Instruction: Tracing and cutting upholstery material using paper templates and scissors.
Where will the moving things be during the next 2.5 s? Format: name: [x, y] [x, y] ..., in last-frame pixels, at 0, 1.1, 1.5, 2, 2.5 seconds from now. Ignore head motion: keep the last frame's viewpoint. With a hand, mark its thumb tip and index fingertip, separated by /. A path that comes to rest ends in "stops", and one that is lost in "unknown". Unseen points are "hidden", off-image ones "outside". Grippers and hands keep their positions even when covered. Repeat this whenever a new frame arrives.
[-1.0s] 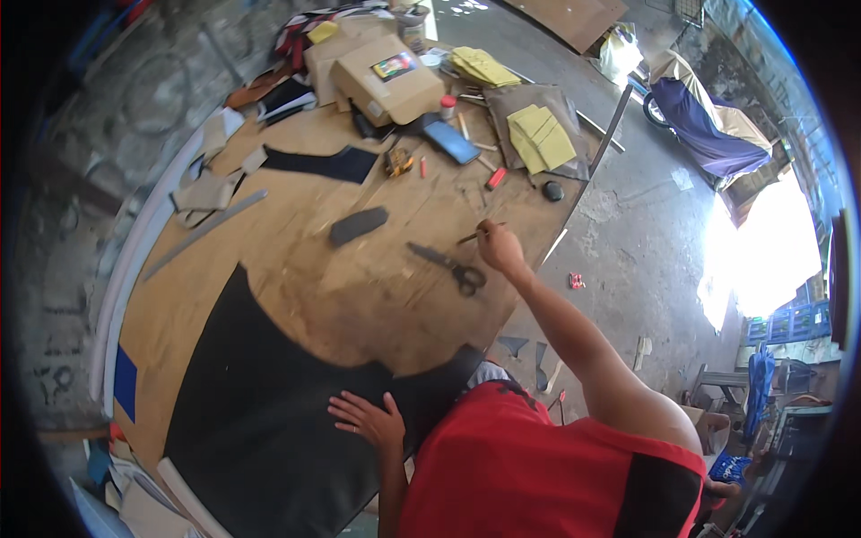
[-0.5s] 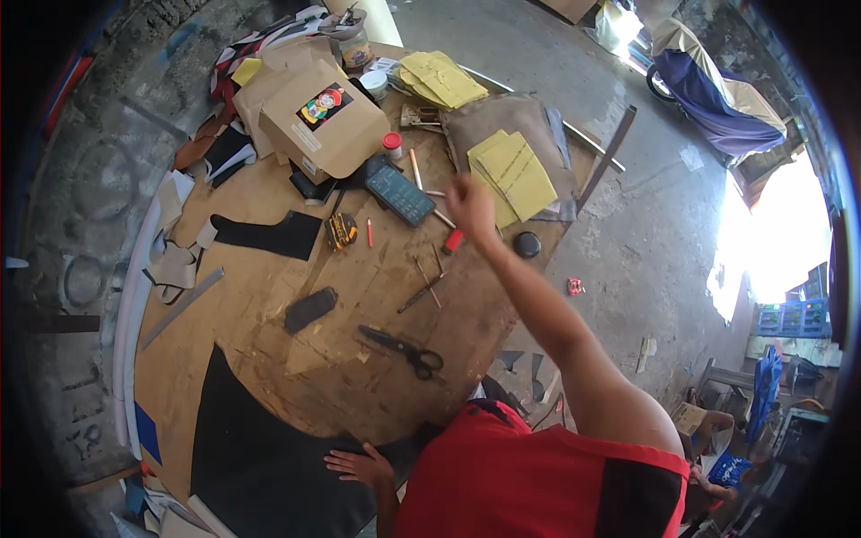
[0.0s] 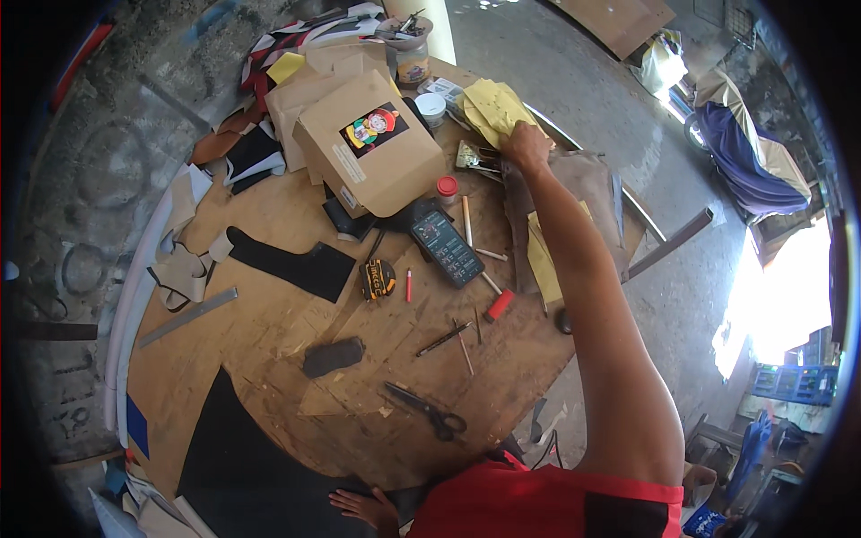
large yellow perforated paper template: [496, 110] [507, 265] [318, 417] [357, 446] [357, 446]
small yellow paper template: [575, 249] [575, 249] [575, 249] [575, 249] [576, 214]
left hand: [371, 490]/[337, 493] [360, 474]/[334, 473] [342, 493]/[326, 476] [324, 522]/[330, 499] [330, 517]/[335, 501]
right hand: [505, 136]/[519, 140] [747, 188]/[692, 156] [333, 511]/[324, 511] [450, 357]/[450, 341] [615, 232]/[615, 228]

